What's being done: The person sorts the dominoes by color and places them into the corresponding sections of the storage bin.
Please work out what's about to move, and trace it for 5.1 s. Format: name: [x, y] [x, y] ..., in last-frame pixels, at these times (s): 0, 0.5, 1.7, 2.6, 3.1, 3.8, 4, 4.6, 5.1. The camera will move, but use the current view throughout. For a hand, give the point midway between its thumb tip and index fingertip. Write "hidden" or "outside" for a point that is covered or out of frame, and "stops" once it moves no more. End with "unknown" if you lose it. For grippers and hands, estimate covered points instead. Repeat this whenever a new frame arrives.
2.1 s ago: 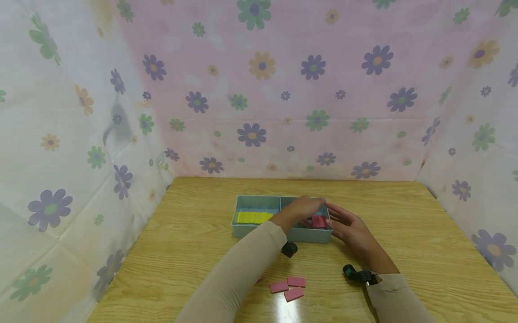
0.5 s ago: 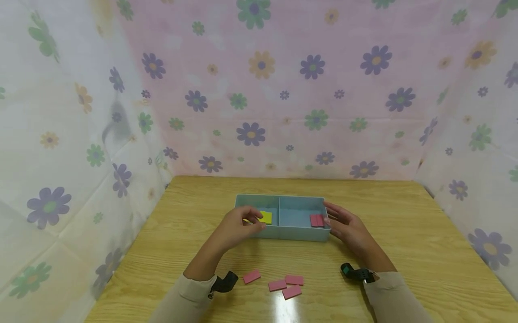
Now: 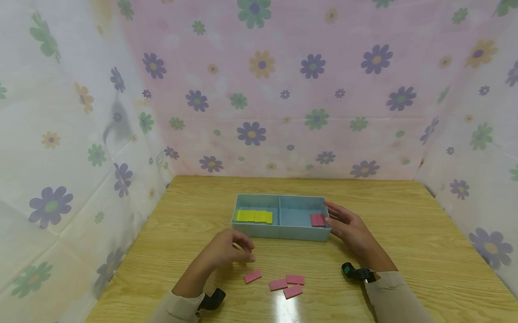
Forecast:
pink domino: [253, 276] [256, 275] [258, 257] [260, 253] [262, 247] [270, 231] [272, 228] [282, 220] [294, 211]
left hand: [258, 256] [262, 274] [264, 260] [266, 256] [268, 247] [274, 230] [276, 226] [286, 217] [297, 209]

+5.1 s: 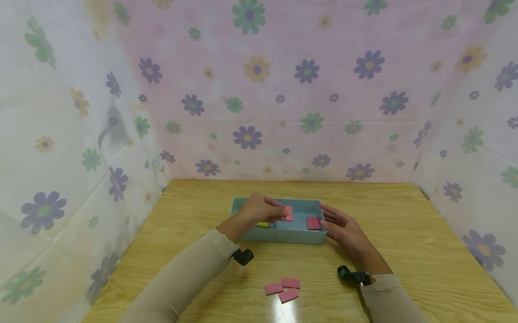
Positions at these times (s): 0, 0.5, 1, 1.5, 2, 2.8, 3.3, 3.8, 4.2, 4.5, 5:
pink domino: [289, 214] [299, 211] [304, 211] [306, 212] [306, 213] [304, 216] [304, 221] stops
left hand: [292, 212] [303, 209] [309, 209] [311, 210] [312, 211] [309, 214] [309, 215] [311, 207] [315, 207] stops

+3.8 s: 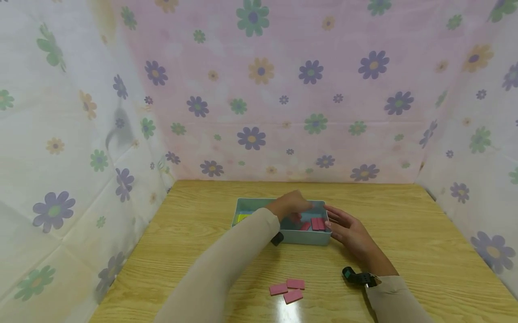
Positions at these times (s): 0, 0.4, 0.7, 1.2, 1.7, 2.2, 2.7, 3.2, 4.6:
pink domino: [295, 284] [295, 284] [295, 284] [295, 284] [295, 284] [295, 284] [295, 284] [295, 284] [293, 272]
pink domino: [293, 296] [293, 296] [293, 296] [293, 296] [293, 296] [293, 296] [293, 296] [293, 296] [290, 282]
left hand: [315, 208] [320, 208] [320, 208] [321, 207] [319, 207] [321, 208] [317, 233] [308, 253] [297, 276]

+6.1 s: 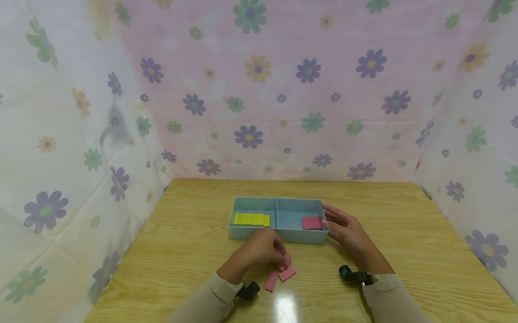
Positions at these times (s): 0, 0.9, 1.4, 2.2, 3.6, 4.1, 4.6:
pink domino: [286, 261] [288, 249] [293, 240] [296, 217] [296, 217] [294, 222] [295, 224]
left hand: [291, 263] [293, 249] [297, 240] [301, 217] [302, 215] [305, 212] [317, 209]

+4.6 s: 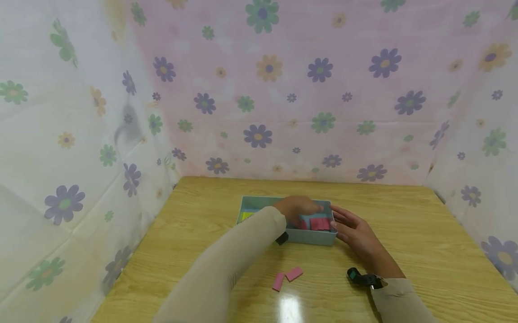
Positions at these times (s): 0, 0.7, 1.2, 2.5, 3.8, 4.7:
left hand: [325, 210] [324, 207] [322, 206] [325, 213] [302, 258] [302, 272]

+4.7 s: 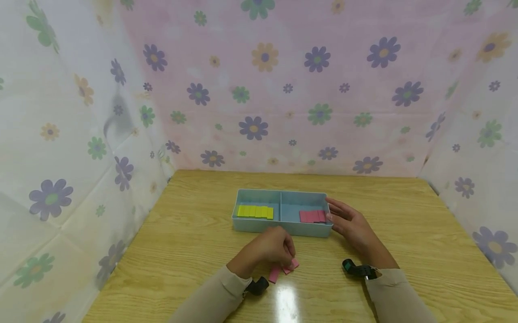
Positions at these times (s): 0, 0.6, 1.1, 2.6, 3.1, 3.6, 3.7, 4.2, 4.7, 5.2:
pink domino: [291, 266] [289, 259] [289, 259] [296, 250] [297, 234] [299, 221] [300, 215] [306, 205] [303, 203] [299, 208]
left hand: [298, 265] [292, 261] [293, 262] [302, 250] [305, 232] [308, 217] [309, 215] [312, 204] [309, 202] [305, 207]

